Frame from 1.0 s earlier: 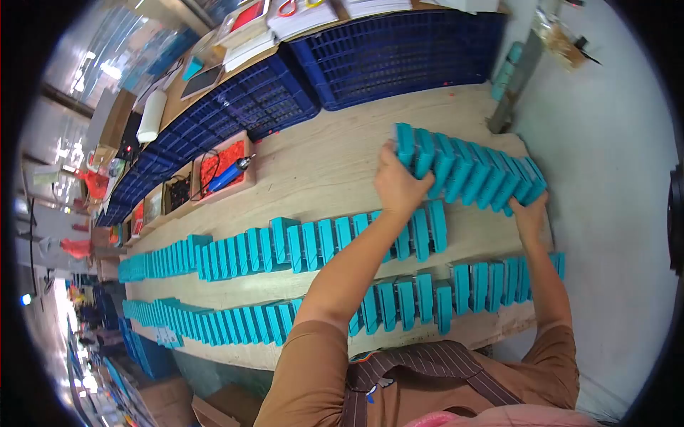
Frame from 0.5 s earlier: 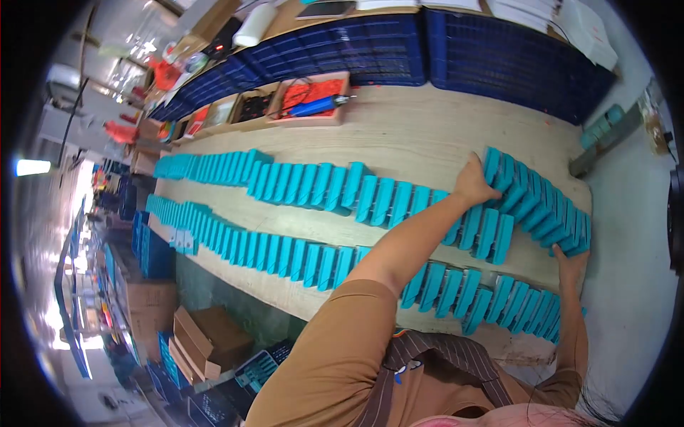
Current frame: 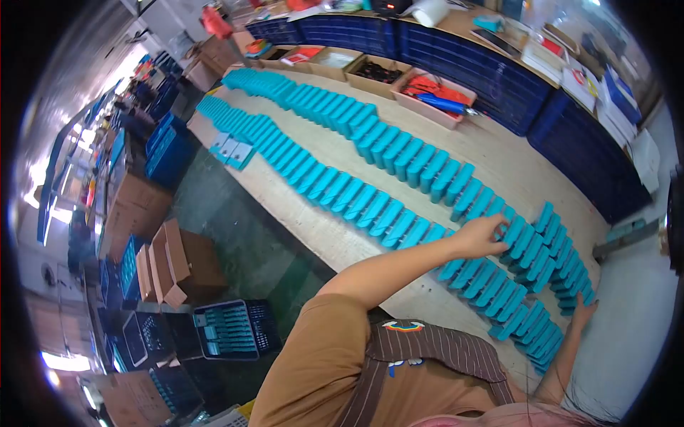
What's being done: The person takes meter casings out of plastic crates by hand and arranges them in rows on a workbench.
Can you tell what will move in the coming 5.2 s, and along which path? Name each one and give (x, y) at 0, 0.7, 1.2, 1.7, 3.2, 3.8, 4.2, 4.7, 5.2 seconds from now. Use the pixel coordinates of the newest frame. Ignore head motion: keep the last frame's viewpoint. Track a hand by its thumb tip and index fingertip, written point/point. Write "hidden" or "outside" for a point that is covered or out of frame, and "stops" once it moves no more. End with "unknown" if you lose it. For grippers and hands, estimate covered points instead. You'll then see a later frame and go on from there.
wooden stool: hidden (213, 144) (213, 144) (213, 144) (213, 144) (218, 124) (218, 120) (219, 112) (222, 109)
left hand: (502, 249)/(504, 225) (252, 307)/(254, 304) (216, 298)/(218, 294) (211, 284)/(217, 290) (191, 118)/(188, 114) (203, 142)/(205, 149) (207, 135)/(212, 140) (210, 129)/(213, 133) (220, 129)/(224, 133)
right hand: (581, 293)/(595, 294) (304, 193)/(306, 192) (211, 191)/(211, 190) (174, 183)/(175, 181) (196, 132)/(203, 125) (198, 142)/(207, 124) stops

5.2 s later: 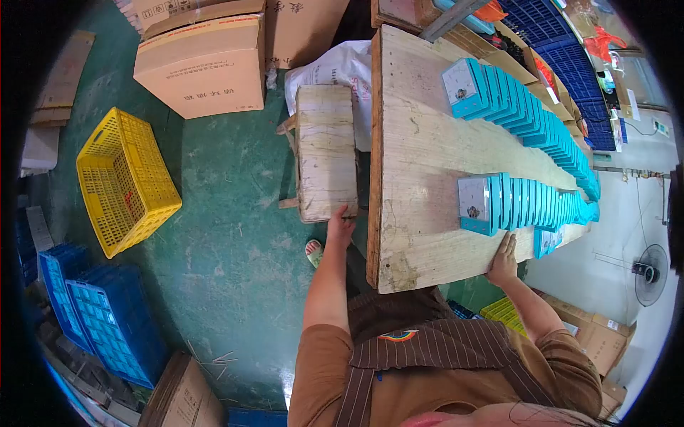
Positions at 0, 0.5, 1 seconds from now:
left hand: (344, 204)/(346, 204) (319, 249)/(322, 251) (269, 354)/(272, 352)

